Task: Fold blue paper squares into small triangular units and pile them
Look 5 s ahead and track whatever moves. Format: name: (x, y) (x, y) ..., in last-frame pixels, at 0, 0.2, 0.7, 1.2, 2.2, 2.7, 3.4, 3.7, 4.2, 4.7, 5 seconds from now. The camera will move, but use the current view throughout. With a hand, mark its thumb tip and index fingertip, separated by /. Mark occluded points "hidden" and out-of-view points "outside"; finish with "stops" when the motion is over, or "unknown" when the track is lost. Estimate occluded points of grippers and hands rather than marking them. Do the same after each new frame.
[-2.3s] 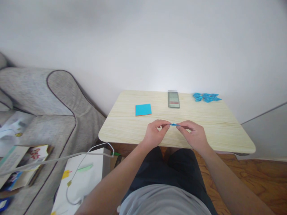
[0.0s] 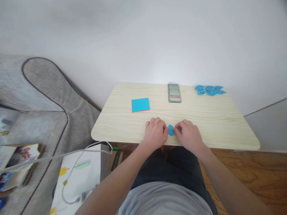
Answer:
left hand: (168, 128)/(165, 130) (167, 128)/(166, 127) (167, 129)/(168, 128) (167, 134)/(170, 132) (169, 136)/(169, 134) (169, 135)/(172, 136) (168, 132)/(167, 134) (168, 132)/(166, 134) (167, 132)/(166, 132) (166, 131)/(166, 131) (165, 131)/(166, 130)
right hand: (175, 128)/(177, 130) (174, 128)/(177, 130) (172, 128)/(176, 128) (178, 131)/(175, 131) (173, 137)/(170, 136) (178, 135)/(178, 132) (176, 132)/(177, 134) (175, 131)/(178, 134) (177, 132)/(174, 130) (178, 134)/(172, 130) (175, 136)/(172, 131)

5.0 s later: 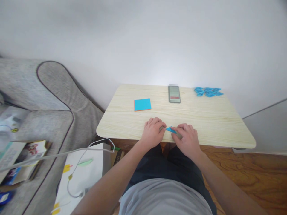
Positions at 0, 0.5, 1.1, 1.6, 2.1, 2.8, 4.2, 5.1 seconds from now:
folded blue origami paper: (171, 130) (171, 129) (175, 126) (173, 123) (173, 123) (172, 123) (175, 121) (173, 124)
left hand: (165, 129)/(166, 128) (166, 131)/(168, 130) (172, 128)/(173, 125) (170, 125)/(171, 126) (170, 124)/(171, 125) (169, 124)/(171, 123) (175, 122)/(174, 119) (169, 124)/(171, 124)
right hand: (174, 133)/(172, 129) (174, 132)/(172, 128) (177, 128)/(175, 127) (176, 126)/(176, 124) (176, 126)/(176, 124) (175, 127)/(175, 124) (179, 126)/(175, 125) (173, 126)/(173, 127)

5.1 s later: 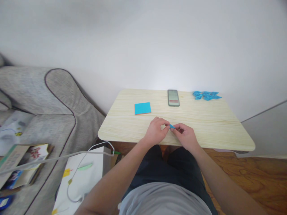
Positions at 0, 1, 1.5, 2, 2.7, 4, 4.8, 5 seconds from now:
folded blue origami paper: (172, 127) (171, 128) (171, 128) (172, 128) (172, 129) (171, 129) (169, 122) (168, 119)
left hand: (168, 126)/(170, 126) (169, 128)/(172, 129) (169, 127)/(172, 128) (170, 128)/(172, 127) (170, 128)/(172, 127) (170, 127)/(174, 128) (168, 119)/(170, 120) (167, 117)/(169, 118)
right hand: (172, 129)/(172, 129) (174, 129)/(172, 128) (174, 128)/(172, 127) (174, 128)/(172, 127) (175, 128)/(173, 128) (174, 129)/(174, 128) (171, 120)/(171, 120) (171, 119)/(170, 117)

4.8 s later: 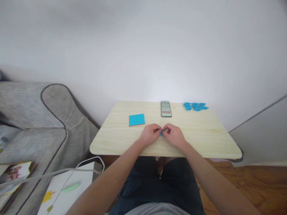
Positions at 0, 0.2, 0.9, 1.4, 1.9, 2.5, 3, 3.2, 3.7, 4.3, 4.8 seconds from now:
folded blue origami paper: (161, 133) (161, 129) (160, 125) (160, 126) (161, 127) (162, 125) (162, 120) (162, 119) (161, 122) stops
left hand: (160, 130)/(162, 131) (159, 128)/(162, 129) (158, 125)/(160, 125) (158, 126)/(160, 127) (158, 126)/(160, 127) (158, 126)/(160, 127) (158, 123)/(161, 124) stops
right hand: (164, 131)/(163, 131) (163, 129)/(163, 128) (163, 126)/(161, 125) (163, 126)/(163, 126) (164, 127)/(164, 127) (166, 126)/(164, 125) (162, 122)/(163, 118) (162, 121)/(163, 118) (162, 123)/(161, 119) (161, 121)/(161, 120) (161, 121)/(161, 121)

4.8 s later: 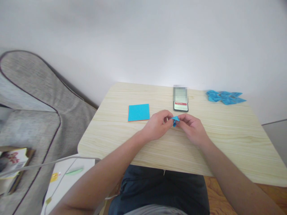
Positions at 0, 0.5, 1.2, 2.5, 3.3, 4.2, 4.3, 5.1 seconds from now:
left hand: (173, 121)/(174, 122) (172, 120)/(172, 121) (173, 118)/(173, 119) (171, 118)/(171, 121) (173, 120)/(175, 115) (170, 122)/(174, 123) stops
right hand: (176, 121)/(175, 121) (176, 120)/(177, 124) (177, 118)/(178, 123) (176, 120)/(180, 125) (178, 117)/(179, 117) (183, 127)/(179, 120) (183, 127)/(180, 123) (179, 129)/(177, 126)

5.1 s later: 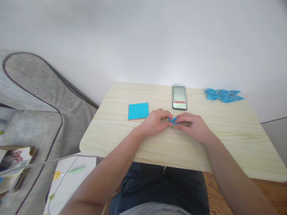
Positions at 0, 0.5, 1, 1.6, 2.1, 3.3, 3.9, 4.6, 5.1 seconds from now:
left hand: (171, 123)/(173, 122) (172, 124)/(174, 124) (172, 123)/(173, 122) (173, 121)/(172, 120) (172, 121)/(172, 115) (172, 122)/(171, 122) (170, 121)/(169, 122) (167, 120)/(170, 120) (169, 121)/(172, 122)
right hand: (177, 126)/(175, 123) (176, 125)/(175, 125) (176, 125)/(177, 123) (177, 123)/(180, 118) (176, 121)/(178, 114) (177, 123)/(178, 122) (181, 121)/(181, 122) (181, 121)/(179, 120) (180, 121)/(178, 120)

